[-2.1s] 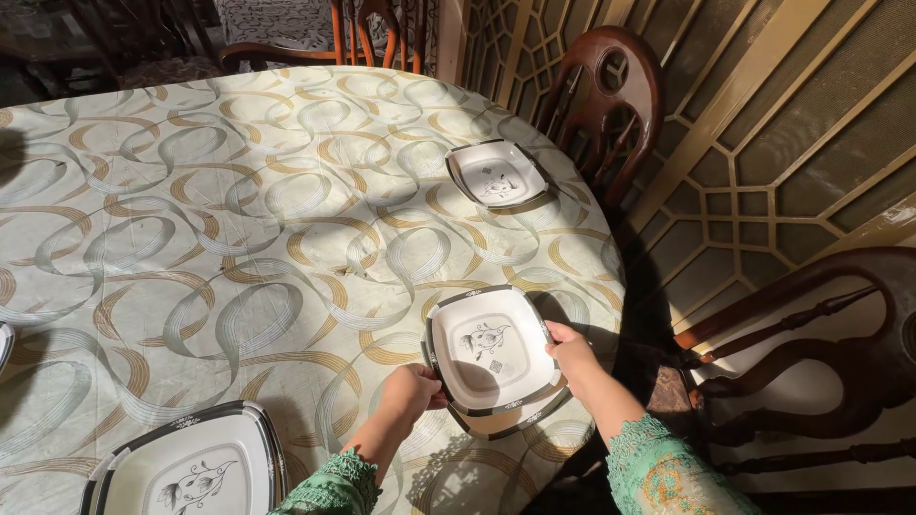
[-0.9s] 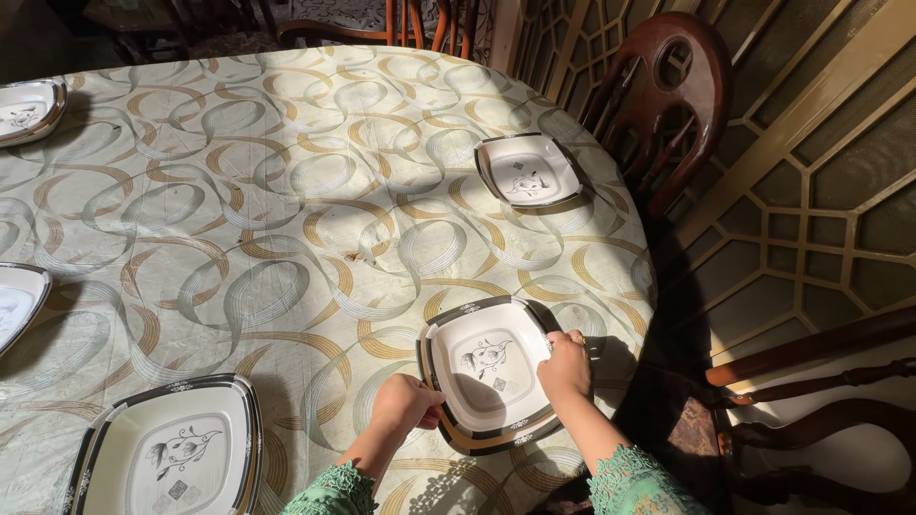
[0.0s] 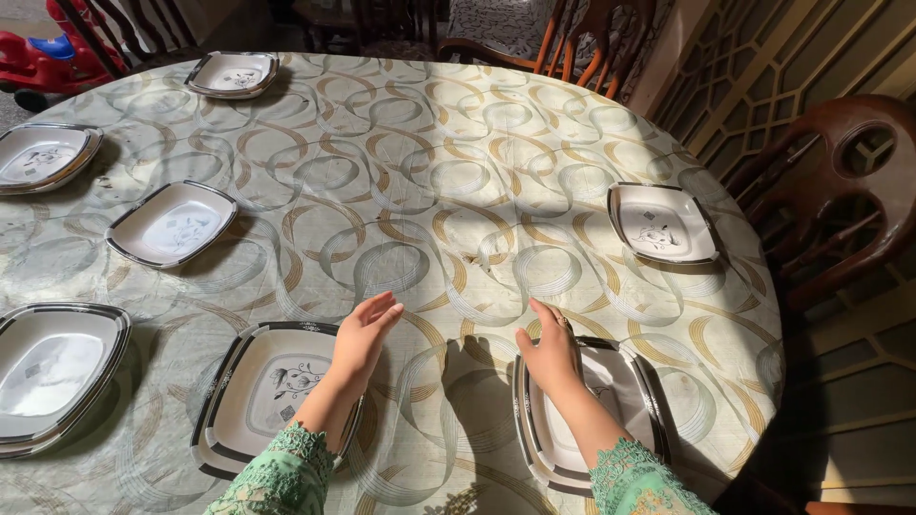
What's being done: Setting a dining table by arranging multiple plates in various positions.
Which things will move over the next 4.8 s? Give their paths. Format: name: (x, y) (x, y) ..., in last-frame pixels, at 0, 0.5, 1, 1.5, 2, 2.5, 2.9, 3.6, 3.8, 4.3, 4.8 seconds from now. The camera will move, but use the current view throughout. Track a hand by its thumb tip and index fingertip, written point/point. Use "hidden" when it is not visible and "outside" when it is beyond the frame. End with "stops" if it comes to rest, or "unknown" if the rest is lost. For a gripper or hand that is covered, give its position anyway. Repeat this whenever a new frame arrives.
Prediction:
square white floral plate with black rim: (172, 225) (172, 225) (172, 225) (194, 251) (220, 264) (258, 271) (313, 270) (504, 302) (537, 297) (596, 291) (689, 279)
left hand: (400, 310)/(393, 296) (247, 278)/(252, 269) (154, 278)/(165, 273) (152, 272)/(142, 262) (169, 277)/(165, 262) (204, 284)/(204, 278) (256, 282)/(255, 273) (448, 308)/(444, 294) (478, 298)/(477, 292) (539, 286)/(538, 284) (643, 284)/(637, 281)
right hand: (519, 331)/(533, 300) (386, 294)/(397, 267) (294, 281)/(304, 256) (267, 272)/(278, 258) (254, 286)/(277, 270) (297, 290)/(314, 276) (350, 298)/(373, 280) (558, 339)/(569, 320) (591, 337)/(598, 317) (654, 328)/(653, 312) (746, 310)/(743, 296)

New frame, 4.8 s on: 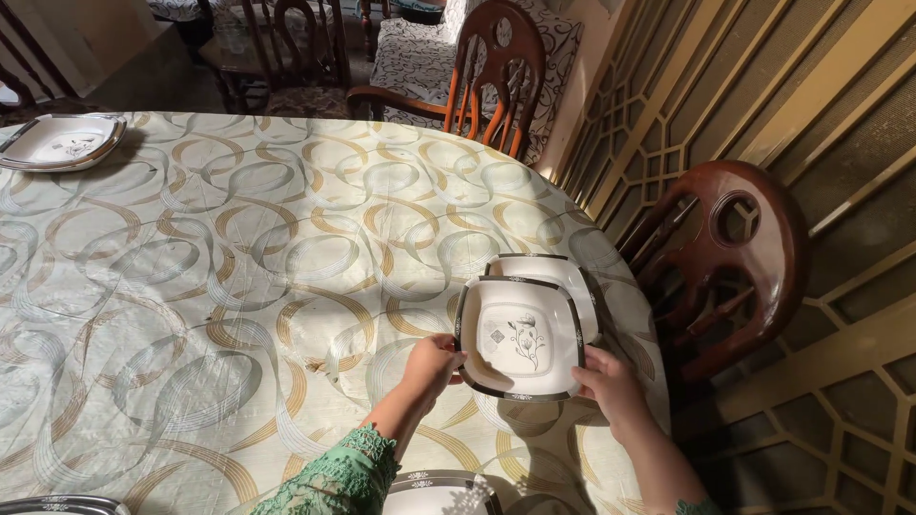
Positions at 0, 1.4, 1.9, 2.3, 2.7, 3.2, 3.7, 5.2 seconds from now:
square white floral plate with black rim: (520, 338) (547, 309) (498, 267) (498, 267) (498, 267) hidden hidden hidden
left hand: (464, 352)/(463, 346) (489, 330)/(491, 318) (351, 322)/(351, 309) (129, 334)/(137, 314) outside outside outside outside
right hand: (574, 369)/(576, 350) (592, 332)/(606, 316) (481, 317)/(482, 308) (342, 276)/(342, 264) (203, 309)/(205, 294) outside outside outside

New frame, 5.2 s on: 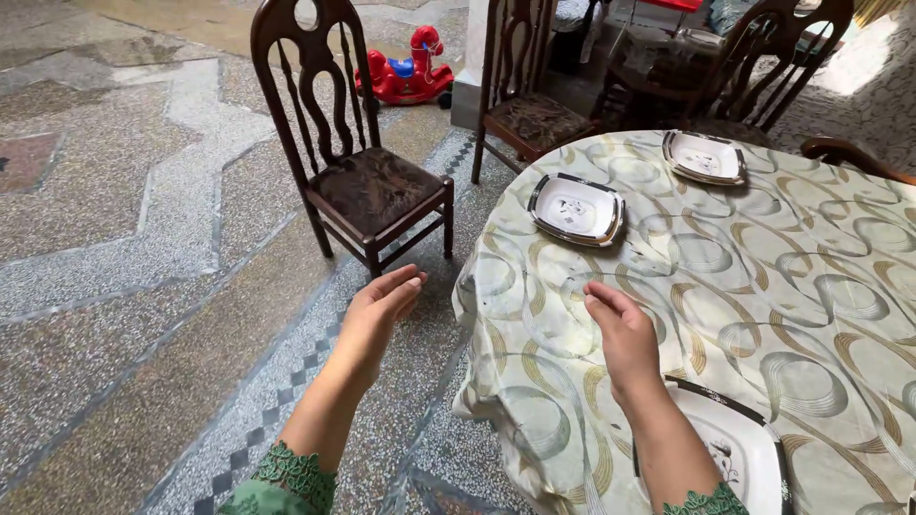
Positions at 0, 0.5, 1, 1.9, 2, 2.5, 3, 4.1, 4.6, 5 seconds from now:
left hand: (413, 282)/(415, 268) (430, 203)/(437, 199) (434, 131)/(443, 131) (470, 52)/(479, 57) (476, 48)/(484, 54) (518, 36)/(525, 42) (584, 27)/(593, 32) (650, 1)/(658, 7) outside/(675, 1) outside/(685, 3)
right hand: (592, 301)/(589, 285) (571, 238)/(570, 232) (553, 172)/(559, 169) (563, 95)/(569, 99) (568, 89)/(573, 94) (593, 68)/(600, 73) (645, 59)/(653, 65) (700, 31)/(703, 37) (729, 25)/(728, 30) (756, 20)/(754, 25)

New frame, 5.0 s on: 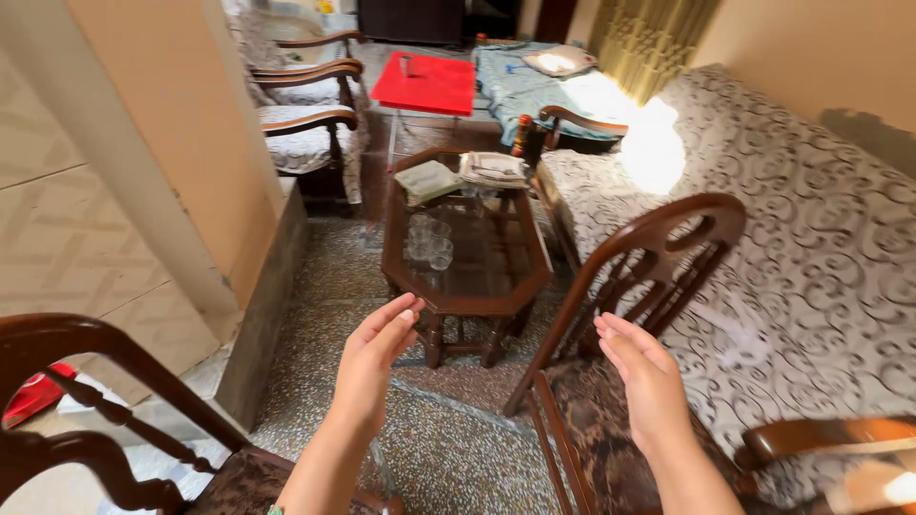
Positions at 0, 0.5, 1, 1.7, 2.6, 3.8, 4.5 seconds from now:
left hand: (404, 317)/(413, 298) (401, 287)/(404, 272) (417, 186)/(419, 181) (423, 127)/(422, 127) (368, 68)/(374, 76) (423, 86)/(430, 94) (437, 92)/(443, 102)
right hand: (615, 333)/(603, 319) (578, 277)/(569, 265) (552, 201)/(547, 196) (521, 139)/(516, 139) (472, 113)/(472, 113) (477, 121)/(482, 124) (480, 126)/(487, 132)

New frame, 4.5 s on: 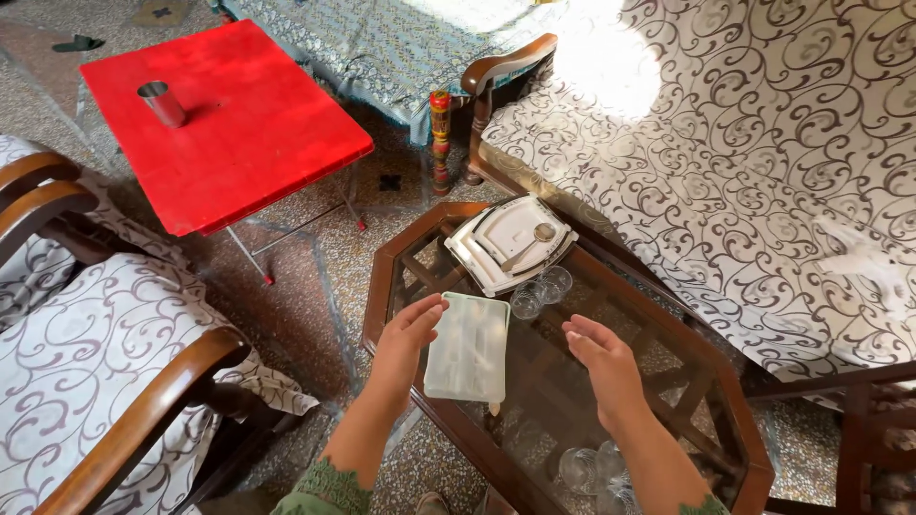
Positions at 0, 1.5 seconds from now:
left hand: (436, 308)/(443, 298) (448, 293)/(444, 296)
right hand: (576, 336)/(574, 319) (531, 299)/(531, 292)

